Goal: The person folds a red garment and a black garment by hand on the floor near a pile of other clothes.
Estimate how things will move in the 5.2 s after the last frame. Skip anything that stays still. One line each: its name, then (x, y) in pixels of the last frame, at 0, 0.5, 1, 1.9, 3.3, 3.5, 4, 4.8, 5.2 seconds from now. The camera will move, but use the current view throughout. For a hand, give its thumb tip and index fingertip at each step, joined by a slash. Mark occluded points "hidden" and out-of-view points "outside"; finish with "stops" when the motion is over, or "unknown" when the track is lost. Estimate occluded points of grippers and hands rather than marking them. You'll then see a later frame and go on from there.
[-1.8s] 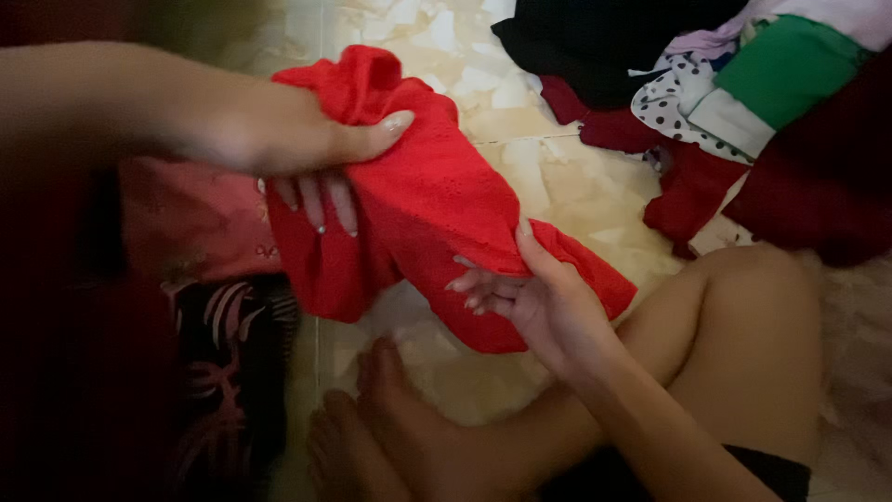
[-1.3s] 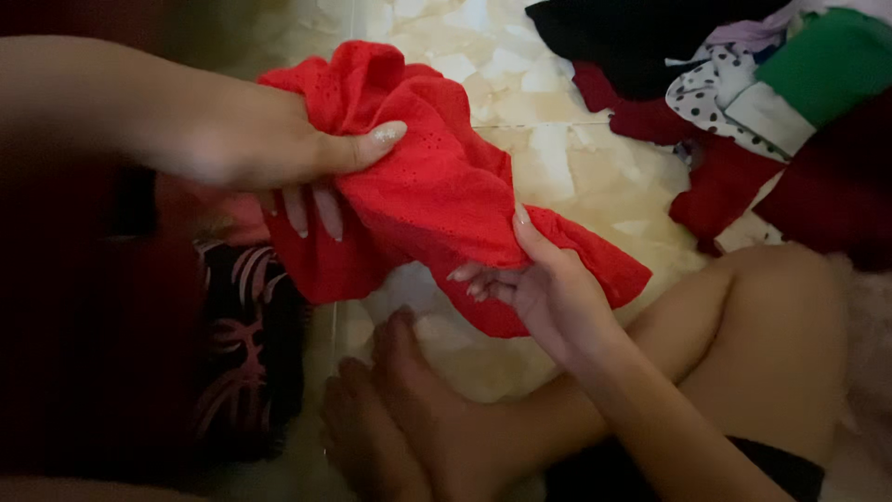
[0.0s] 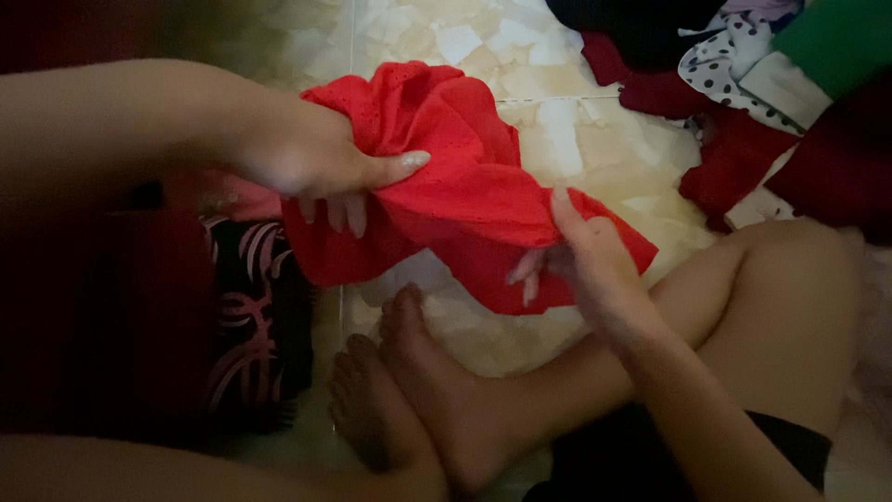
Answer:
red garment: (446, 192) (471, 216) (454, 222) (474, 219) (458, 219) (459, 219) (469, 221) (470, 226) (474, 220)
left hand: (431, 165)/(351, 248) (528, 165)/(481, 115) (379, 228)/(397, 213) (457, 188)/(427, 185) (419, 216)/(379, 215) (427, 218)/(391, 215) (445, 183)/(445, 180) (496, 215)/(451, 224) (498, 152)/(484, 177)
right hand: (552, 195)/(519, 283) (562, 191)/(600, 251) (514, 207)/(554, 283) (546, 196)/(584, 271) (516, 206)/(549, 278) (518, 204)/(557, 274) (540, 192)/(518, 222) (553, 200)/(533, 202) (565, 191)/(540, 230)

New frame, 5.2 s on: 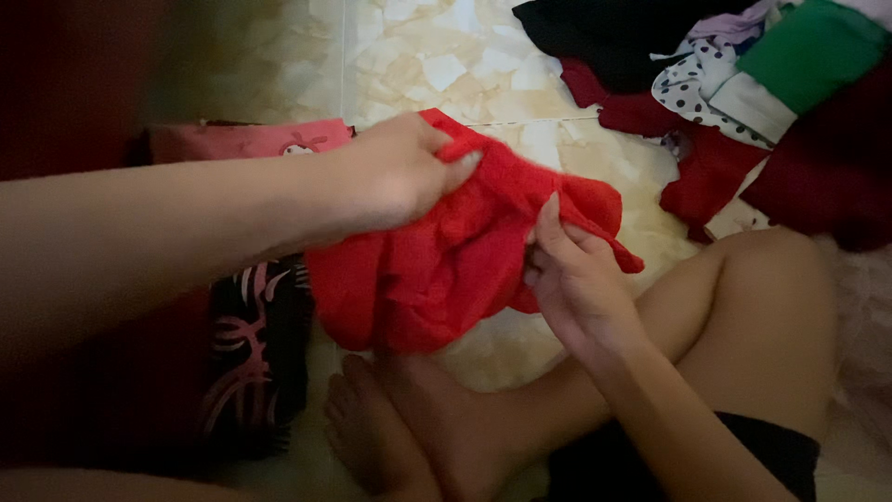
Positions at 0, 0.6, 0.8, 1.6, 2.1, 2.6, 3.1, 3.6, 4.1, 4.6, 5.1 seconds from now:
red garment: (460, 237) (448, 238) (447, 246) (438, 247) (414, 227) (423, 227) (415, 238) (419, 226) (420, 229) (433, 246) (488, 126)
left hand: (479, 173)/(468, 196) (449, 126)/(447, 166) (451, 143)/(433, 169) (446, 211)/(407, 183) (396, 180)/(367, 159) (421, 164)/(397, 162) (398, 174)/(370, 187) (418, 160)/(400, 164) (418, 161)/(401, 177) (448, 174)/(420, 192) outside/(361, 9)
right hand: (544, 208)/(523, 245) (523, 265)/(524, 264) (524, 268)/(514, 287) (505, 263)/(499, 284) (513, 245)/(507, 266) (512, 245)/(507, 266) (506, 259)/(502, 265) (515, 256)/(512, 257) (515, 252)/(514, 249) (514, 257)/(515, 257) (793, 133)/(798, 117)

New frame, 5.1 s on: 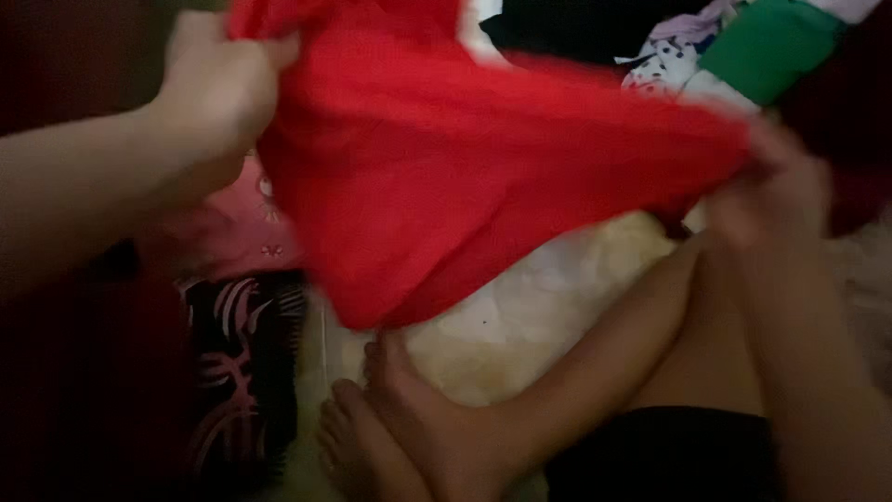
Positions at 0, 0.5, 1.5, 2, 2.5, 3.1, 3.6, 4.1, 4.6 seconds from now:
red garment: (446, 153) (521, 231) (510, 253) (510, 250) (496, 261) (483, 269) (547, 98) (526, 165) (526, 179)
left hand: (288, 46)/(305, 57) (388, 246)/(381, 253) (409, 202)/(345, 210) (434, 183)/(354, 194) (359, 219)/(341, 212) (307, 249)/(299, 256) (439, 164)/(387, 164) (409, 273)/(411, 266) (487, 169)/(440, 185)
right hand: (743, 136)/(747, 120) (709, 246)/(732, 235) (604, 149)/(597, 180) (619, 146)/(624, 157) (579, 167)/(585, 172) (576, 235)/(566, 213) (655, 113)/(662, 119) (650, 179)/(665, 174) (619, 159)/(639, 163)

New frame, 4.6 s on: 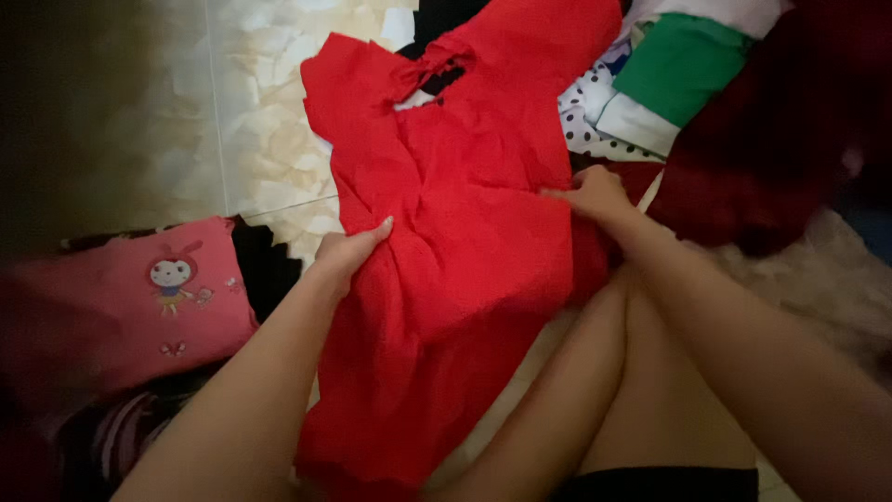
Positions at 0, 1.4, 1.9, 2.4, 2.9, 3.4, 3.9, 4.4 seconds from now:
red garment: (453, 230) (427, 183) (411, 246) outside (390, 170) (437, 152) outside (411, 181)
left hand: (407, 228)/(363, 244) (62, 17)/(69, 30) (86, 114)/(25, 164) outside (272, 303)/(228, 309) (164, 240)/(181, 236) outside (105, 272)/(76, 293)
right hand: (545, 200)/(566, 201) outside (713, 61)/(686, 106) outside (585, 190)/(593, 203) (718, 104)/(697, 155) outside (725, 145)/(748, 124)

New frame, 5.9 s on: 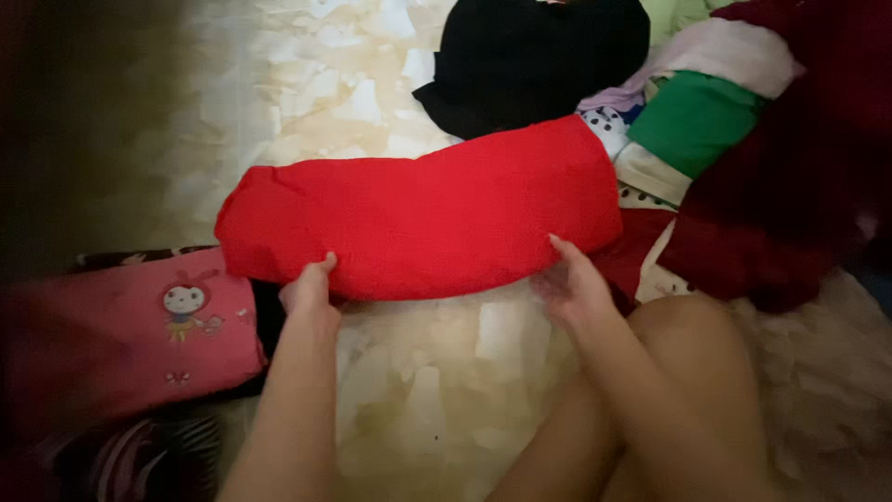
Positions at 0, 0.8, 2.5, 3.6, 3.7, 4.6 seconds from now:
red garment: (425, 220) (453, 255) (510, 218) (408, 312) (409, 301) (416, 310)
left hand: (341, 249)/(307, 284) (305, 321)/(295, 327) (563, 241)/(514, 203) (311, 344)/(282, 349) (348, 338)/(308, 326) (421, 375)/(350, 339)
right hand: (547, 235)/(549, 251) (635, 177)/(635, 179) (575, 126)/(565, 136) (501, 276)/(498, 236) (502, 281)/(504, 239) (489, 292)/(504, 262)

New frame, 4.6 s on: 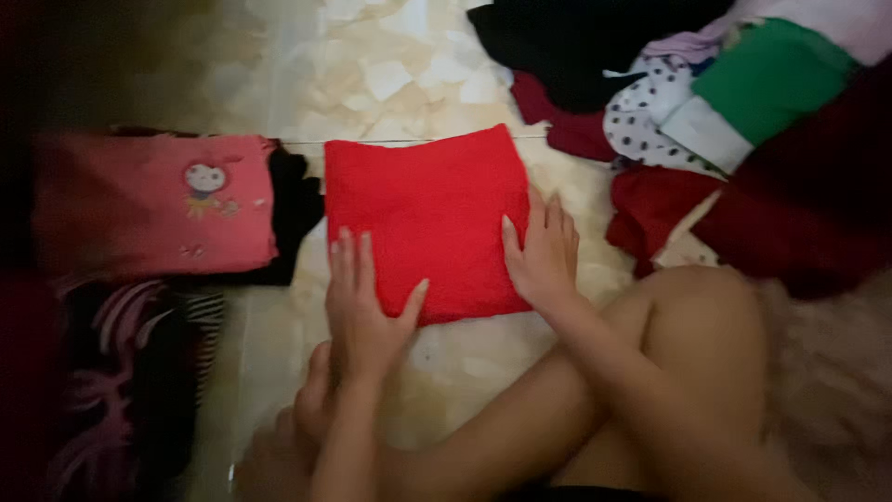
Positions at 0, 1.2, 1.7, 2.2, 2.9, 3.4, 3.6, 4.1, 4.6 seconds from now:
red garment: (429, 226) (397, 224) stops
left hand: (424, 286)/(360, 239) (155, 289)/(157, 259) (247, 273)/(261, 239) (198, 328)/(188, 297) (169, 320)/(172, 297) (141, 324)/(156, 296) (154, 283)/(166, 255) (147, 319)/(154, 290) (240, 231)/(231, 211)
right hand: (507, 224)/(529, 198) (485, 229)/(495, 254) (489, 228)/(497, 246) (491, 233)/(498, 252) stops

